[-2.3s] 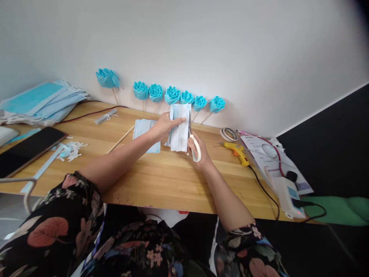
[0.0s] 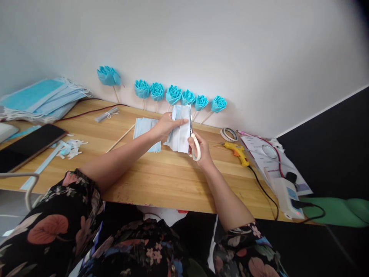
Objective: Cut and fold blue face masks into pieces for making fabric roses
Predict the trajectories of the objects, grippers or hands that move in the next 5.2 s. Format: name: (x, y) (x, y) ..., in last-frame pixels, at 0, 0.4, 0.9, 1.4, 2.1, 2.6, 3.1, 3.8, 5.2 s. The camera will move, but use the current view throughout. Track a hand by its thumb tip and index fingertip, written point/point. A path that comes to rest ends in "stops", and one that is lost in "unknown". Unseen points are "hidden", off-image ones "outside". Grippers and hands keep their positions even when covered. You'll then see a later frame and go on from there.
pale blue face mask: (180, 129) (178, 128) (180, 134) (181, 134) (180, 134) (180, 134) (180, 133) (180, 124) (174, 120)
white-handled scissors: (193, 140) (194, 140) (194, 140) (195, 139) (195, 139) (194, 139) (194, 139) (201, 136) (198, 136)
left hand: (189, 120)/(184, 120) (187, 116)/(182, 117) (190, 123)/(185, 122) (191, 123)/(184, 123) (190, 123)/(183, 122) (190, 123)/(183, 122) (189, 121)/(184, 122) (176, 130)/(180, 124) (161, 119)/(162, 117)
right hand: (186, 136)/(184, 136) (188, 137)/(184, 137) (189, 136)/(185, 137) (190, 136)/(187, 141) (189, 135)/(188, 142) (189, 135)/(189, 142) (187, 134)/(189, 142) (197, 129)/(192, 130) (199, 127)/(191, 127)

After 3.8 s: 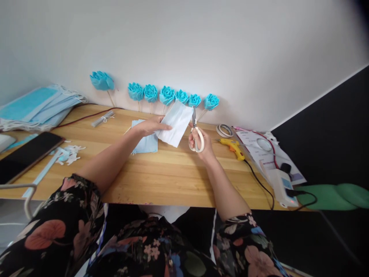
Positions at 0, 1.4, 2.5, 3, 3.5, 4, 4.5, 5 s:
pale blue face mask: (175, 124) (169, 120) (161, 115) (159, 121) (157, 119) (155, 116) (155, 118) (155, 119)
white-handled scissors: (196, 134) (193, 134) (179, 143) (178, 149) (177, 148) (178, 138) (181, 142) (181, 141)
left hand: (172, 129)/(175, 123) (156, 120)/(157, 118) (146, 113)/(153, 114) (162, 121)/(163, 122) (158, 118)/(159, 118) (157, 115)/(160, 116) (160, 120)/(162, 117) (163, 122)/(161, 115)
right hand: (191, 128)/(187, 128) (193, 126)/(186, 126) (178, 132)/(174, 136) (170, 145)/(169, 140) (174, 146)/(168, 142) (170, 136)/(167, 130) (176, 138)/(171, 136) (175, 138)/(172, 135)

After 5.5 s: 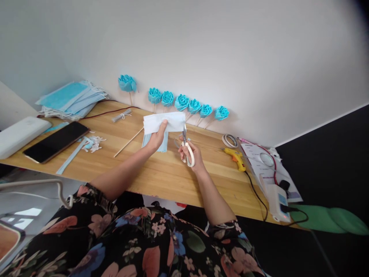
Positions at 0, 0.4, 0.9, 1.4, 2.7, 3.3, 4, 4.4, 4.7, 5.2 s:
pale blue face mask: (165, 122) (147, 110) (148, 116) (154, 117) (169, 121) stops
white-handled scissors: (187, 147) (184, 150) (181, 155) (182, 152) (189, 148) stops
left hand: (167, 121)/(166, 117) (148, 110)/(151, 107) (149, 112)/(156, 111) (154, 112)/(163, 115) (169, 118)/(180, 120) (175, 122)/(183, 127) (176, 123)/(184, 128) (177, 124)/(184, 126) (178, 127)/(180, 128) (175, 129)/(173, 137)
right hand: (181, 145)/(178, 139) (178, 152)/(174, 145) (176, 159)/(170, 150) (176, 154)/(171, 146) (185, 145)/(181, 138) (187, 144)/(181, 138) (186, 144)/(182, 140) (186, 144)/(182, 139) (186, 144)/(181, 138) (185, 143)/(182, 137)

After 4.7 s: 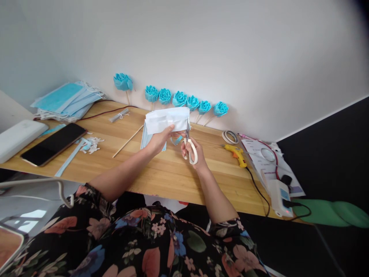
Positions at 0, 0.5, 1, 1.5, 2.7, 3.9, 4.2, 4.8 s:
pale blue face mask: (167, 120) (167, 119) (166, 118) (166, 119) (172, 123) (172, 123) (177, 120) (166, 132)
left hand: (176, 125)/(178, 126) (173, 127)/(171, 135) (174, 124)/(170, 131) (174, 126)/(170, 135) (180, 130)/(174, 140) (182, 131)/(174, 141) (181, 134)/(178, 127) (163, 118)/(164, 114)
right hand: (185, 142)/(180, 136) (184, 141)/(181, 134) (183, 142)/(180, 135) (187, 141)/(182, 135) (189, 140)/(186, 145) (187, 140)/(187, 144) (196, 138)/(191, 138) (184, 143)/(185, 147)

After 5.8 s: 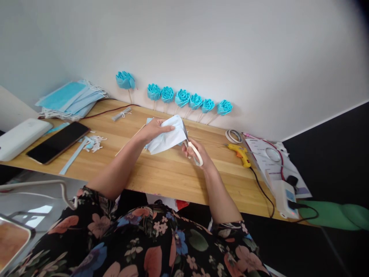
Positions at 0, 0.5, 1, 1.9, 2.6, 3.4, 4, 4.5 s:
pale blue face mask: (167, 135) (168, 137) (168, 138) (168, 138) (168, 145) stops
left hand: (176, 128)/(173, 131) (178, 131)/(174, 133) (179, 132)/(175, 132) (178, 131)/(175, 132) (180, 135)/(177, 137) (180, 136)/(176, 136) (180, 136)/(177, 136) (180, 130)/(174, 136)

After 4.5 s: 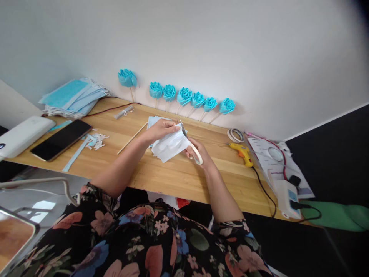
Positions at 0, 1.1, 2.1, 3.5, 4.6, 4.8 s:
pale blue face mask: (170, 144) (170, 146) (177, 126) (174, 114) (165, 117) (164, 115)
white-handled scissors: (192, 147) (192, 147) (201, 140) (197, 141) (189, 144) (187, 146)
left hand: (183, 128)/(176, 134) (182, 131)/(178, 136) (167, 114)/(164, 116) (180, 120)/(181, 113) (173, 118)/(171, 116) (172, 116)/(169, 115)
right hand: (186, 147)/(181, 143) (185, 147)/(181, 144) (197, 133)/(195, 140) (195, 136)/(189, 132) (182, 140)/(180, 135) (180, 143)/(178, 135)

